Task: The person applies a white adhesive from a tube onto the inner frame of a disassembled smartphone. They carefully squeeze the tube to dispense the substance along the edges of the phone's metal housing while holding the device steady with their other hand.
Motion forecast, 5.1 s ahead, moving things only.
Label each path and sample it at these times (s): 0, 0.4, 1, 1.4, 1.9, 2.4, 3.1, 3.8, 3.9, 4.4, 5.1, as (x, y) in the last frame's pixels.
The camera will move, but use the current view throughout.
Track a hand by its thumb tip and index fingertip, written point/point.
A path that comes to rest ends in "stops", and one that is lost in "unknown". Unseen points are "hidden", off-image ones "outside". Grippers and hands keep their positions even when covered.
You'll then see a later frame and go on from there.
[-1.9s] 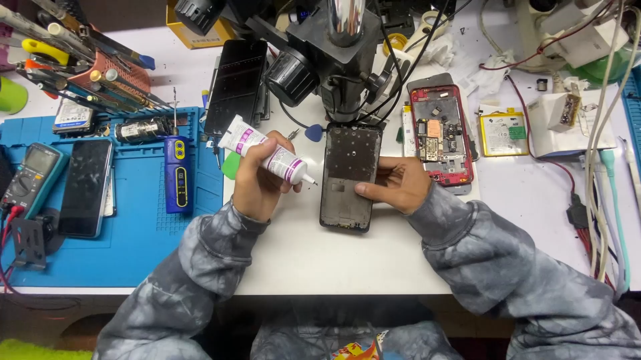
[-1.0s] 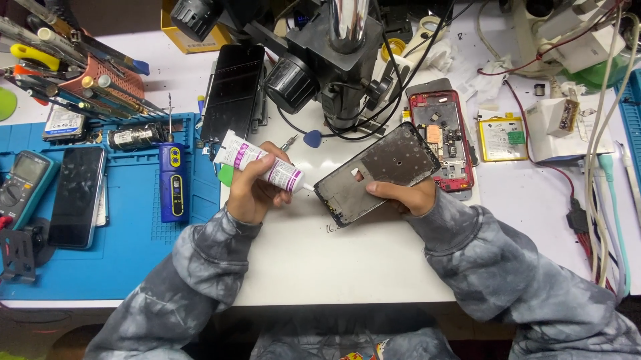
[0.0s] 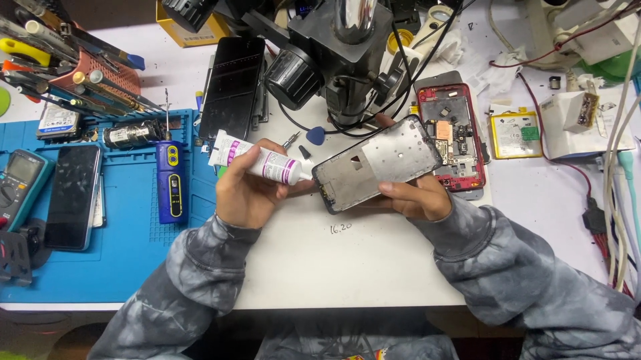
white and purple adhesive tube: (257, 160) (250, 153) (243, 150) (240, 153) (242, 153) (241, 152) (243, 153) (241, 151) stops
black and gray smartphone frame: (378, 165) (366, 171) (357, 186) (365, 174) stops
left hand: (253, 146)/(283, 155) (248, 138)/(267, 146) (244, 139)/(262, 147) (257, 145)/(262, 151) (259, 144)/(265, 150) (259, 144)/(265, 150) (261, 145)/(267, 150) (257, 143)/(263, 147) stops
right hand: (377, 187)/(378, 116) (438, 151)/(376, 139) (439, 142)/(354, 147) (407, 181)/(369, 145) stops

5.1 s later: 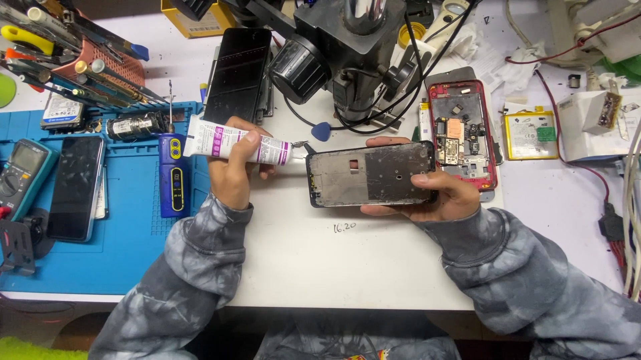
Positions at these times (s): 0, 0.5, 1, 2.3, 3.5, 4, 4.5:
white and purple adhesive tube: (239, 145) (240, 144) (243, 148) (247, 156) (248, 157) (246, 156) (245, 154)
left hand: (255, 135)/(260, 141) (256, 135)/(260, 141) (261, 140)/(266, 147) (269, 151)/(273, 158) (271, 152)/(275, 159) (266, 149)/(272, 155) (262, 148)/(269, 152)

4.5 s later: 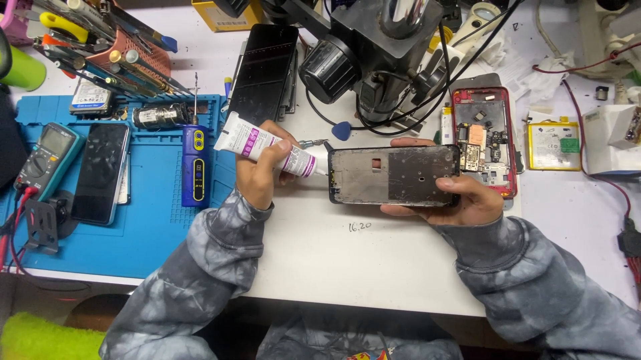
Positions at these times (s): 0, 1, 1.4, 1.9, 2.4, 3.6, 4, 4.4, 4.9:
white and purple adhesive tube: (268, 149) (268, 148) (267, 147) (269, 150) (275, 155) (280, 162) (281, 163) (282, 165) (275, 161)
left hand: (286, 144)/(292, 148) (285, 142)/(290, 146) (284, 140)/(289, 145) (288, 145)/(293, 149) (294, 151)/(299, 158) (301, 160)/(305, 167) (301, 161)/(305, 168) (303, 162)/(306, 169) (297, 159)/(302, 165)

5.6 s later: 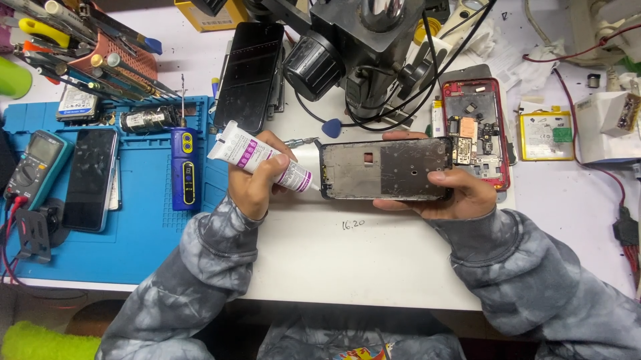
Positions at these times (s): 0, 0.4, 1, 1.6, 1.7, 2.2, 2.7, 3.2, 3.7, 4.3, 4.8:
white and purple adhesive tube: (261, 161) (264, 161) (261, 160) (261, 158) (260, 159) (260, 157) (261, 157) (262, 158) (266, 164) (247, 152) (243, 152)
black and gray smartphone frame: (385, 169) (385, 169) (385, 169) (385, 168) (385, 168) (385, 168) (386, 168) (387, 168) (398, 155) (374, 160) (347, 180)
left hand: (284, 156)/(290, 163) (284, 157)/(291, 163) (283, 156)/(289, 161) (280, 153)/(287, 159) (281, 155)/(287, 160) (279, 151)/(286, 157) (281, 152)/(287, 158) (282, 155)/(288, 162) (273, 158)/(289, 176) (248, 143)/(271, 156) (244, 146)/(266, 146)
right hand: (433, 177)/(389, 136) (433, 176)/(388, 137) (433, 177)/(389, 136) (433, 177)/(389, 137) (432, 177)/(389, 137) (433, 177)/(389, 137) (433, 177)/(389, 136) (433, 176)/(390, 136) (450, 174)/(408, 120) (434, 179)/(387, 125) (415, 190)/(364, 167)

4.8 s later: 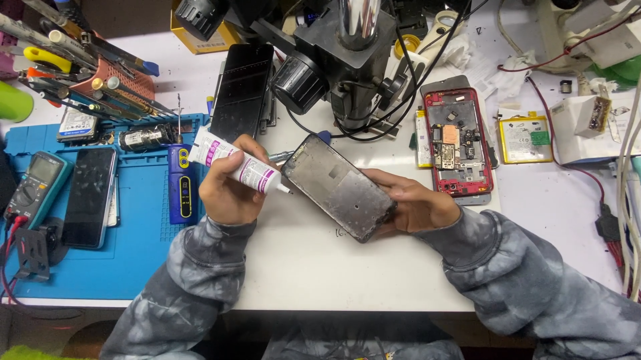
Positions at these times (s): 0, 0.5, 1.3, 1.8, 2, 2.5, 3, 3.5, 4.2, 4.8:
white and purple adhesive tube: (237, 165) (246, 169) (248, 157) (258, 163) stops
black and gray smartphone frame: (338, 188) (349, 202) (355, 194) stops
left hand: (238, 159)/(260, 159) (247, 168)/(271, 166) (255, 149)/(272, 147) (271, 157)/(284, 155) stops
right hand: (402, 194)/(354, 176) (386, 216)/(357, 188) (386, 222)/(349, 180) stops

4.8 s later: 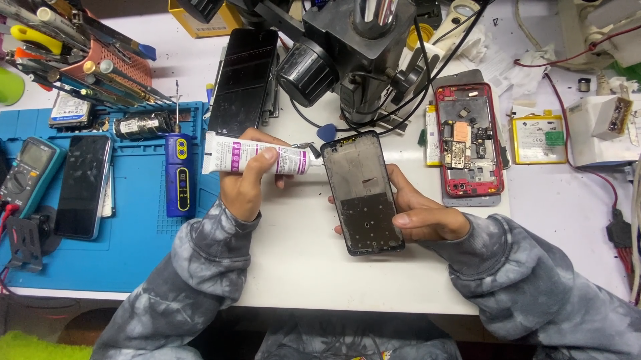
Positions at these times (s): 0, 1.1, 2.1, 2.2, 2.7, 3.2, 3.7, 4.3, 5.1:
white and purple adhesive tube: (257, 157) (255, 156) (255, 155) (256, 157) (264, 164) (265, 165) (265, 167) stops
left hand: (270, 151)/(282, 148) (267, 149)/(278, 145) (268, 149)/(279, 145) (269, 150)/(281, 146) (280, 161)/(291, 159) (281, 162)/(292, 161) (281, 163)/(293, 163) (284, 167)/(296, 164) (285, 167)/(296, 164)

